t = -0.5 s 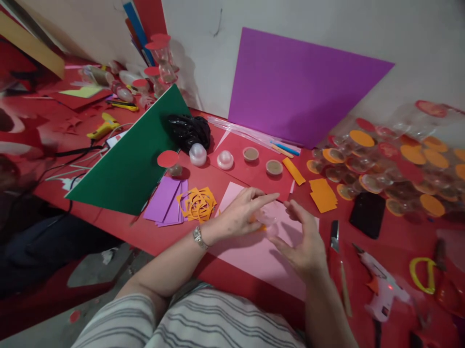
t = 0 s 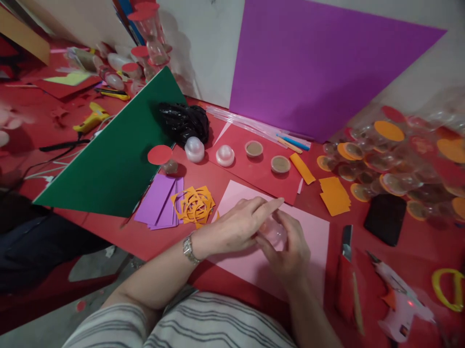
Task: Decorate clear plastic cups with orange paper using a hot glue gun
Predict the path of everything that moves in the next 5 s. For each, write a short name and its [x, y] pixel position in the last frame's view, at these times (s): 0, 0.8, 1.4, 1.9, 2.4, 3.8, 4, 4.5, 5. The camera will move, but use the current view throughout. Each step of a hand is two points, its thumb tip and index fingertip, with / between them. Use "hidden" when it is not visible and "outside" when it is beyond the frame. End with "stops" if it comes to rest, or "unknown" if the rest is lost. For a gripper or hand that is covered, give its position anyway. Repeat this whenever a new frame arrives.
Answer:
clear plastic cup assembly with orange paper base: [272, 233] [270, 227] [270, 227] [269, 227] [269, 227] [268, 227] [268, 227] [264, 224] [264, 222]
left hand: [262, 234]/[286, 203] [266, 234]/[283, 199] [265, 235]/[282, 199] [265, 234]/[281, 198] [264, 232]/[278, 197] [261, 230]/[277, 196] [261, 230]/[277, 196] [247, 224]/[265, 190] [260, 232]/[272, 197]
right hand: [256, 234]/[274, 211] [259, 231]/[276, 209] [258, 230]/[273, 208] [258, 230]/[270, 208] [258, 229]/[270, 207] [256, 229]/[268, 207] [255, 230]/[268, 207] [282, 230]/[281, 206] [258, 232]/[271, 208]

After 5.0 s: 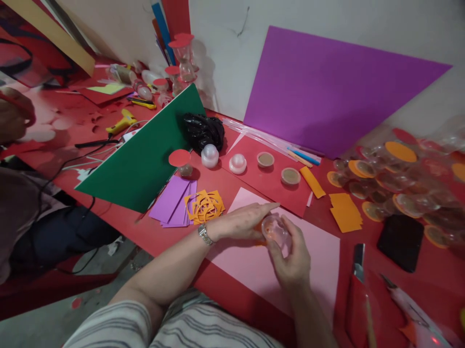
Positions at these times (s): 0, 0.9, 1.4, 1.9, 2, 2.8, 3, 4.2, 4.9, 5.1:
clear plastic cup assembly with orange paper base: [273, 230] [273, 230] [273, 235] [274, 235] [275, 235] [276, 237] stops
left hand: [268, 240]/[282, 206] [264, 241]/[278, 210] [264, 244]/[267, 229] [266, 241]/[263, 231] [266, 242]/[264, 231] [267, 243]/[267, 235] stops

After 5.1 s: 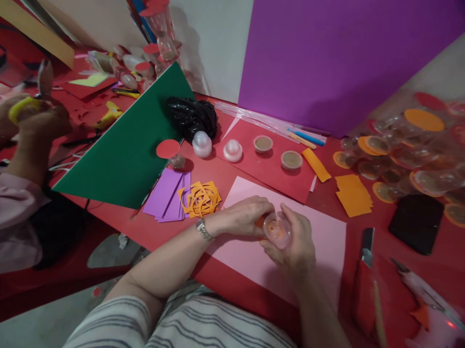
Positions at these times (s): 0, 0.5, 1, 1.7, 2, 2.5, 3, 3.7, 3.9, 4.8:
left hand: [266, 234]/[268, 223] [266, 232]/[268, 228] [276, 235]/[273, 224] [274, 234]/[272, 226] [269, 232]/[272, 223] stops
right hand: [260, 237]/[281, 204] [262, 232]/[276, 207] [266, 230]/[280, 208] [265, 229]/[278, 209] [264, 233]/[284, 205] [265, 227]/[280, 206] [267, 229]/[285, 206] [266, 230]/[287, 204] [265, 232]/[291, 204] [267, 234]/[291, 203]

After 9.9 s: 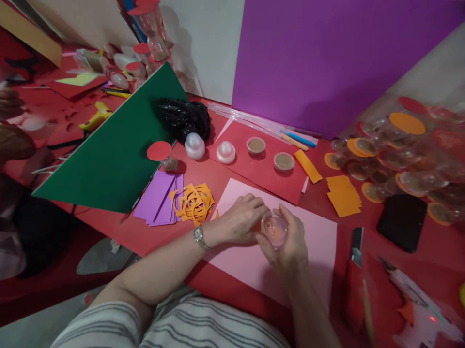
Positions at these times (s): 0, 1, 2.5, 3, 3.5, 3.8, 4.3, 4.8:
clear plastic cup assembly with orange paper base: [273, 228] [281, 228] [275, 211] [273, 209] [275, 210] [274, 212] stops
pink hot glue gun: [418, 303] [418, 303] [418, 303] [403, 295] [382, 286] [366, 278] [339, 262] hidden
left hand: [264, 236]/[265, 223] [275, 235]/[280, 209] [273, 219]/[272, 196] [274, 218]/[271, 193] [270, 219]/[272, 194] [270, 218]/[271, 196] [270, 219]/[272, 200] [275, 223]/[272, 202]
right hand: [257, 232]/[279, 206] [266, 235]/[294, 212] [427, 326]/[428, 332] unknown

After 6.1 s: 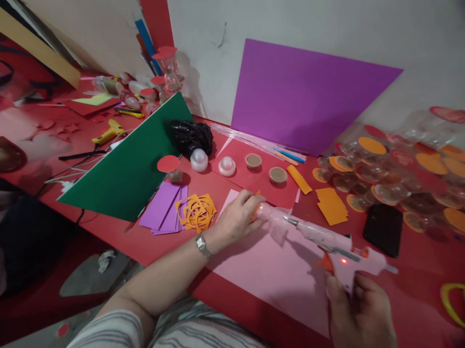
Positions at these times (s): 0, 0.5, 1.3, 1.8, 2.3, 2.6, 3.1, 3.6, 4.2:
pink hot glue gun: hidden [335, 251] [315, 246] [312, 244] [352, 261] [390, 283] [414, 292] [405, 288] [404, 293]
left hand: [266, 220]/[266, 203] [269, 223]/[269, 205] [269, 227]/[271, 211] [268, 226]/[270, 210] [259, 214]/[263, 201] [258, 212]/[264, 196] [269, 224]/[268, 200] [276, 224]/[271, 197] [279, 227]/[271, 202]

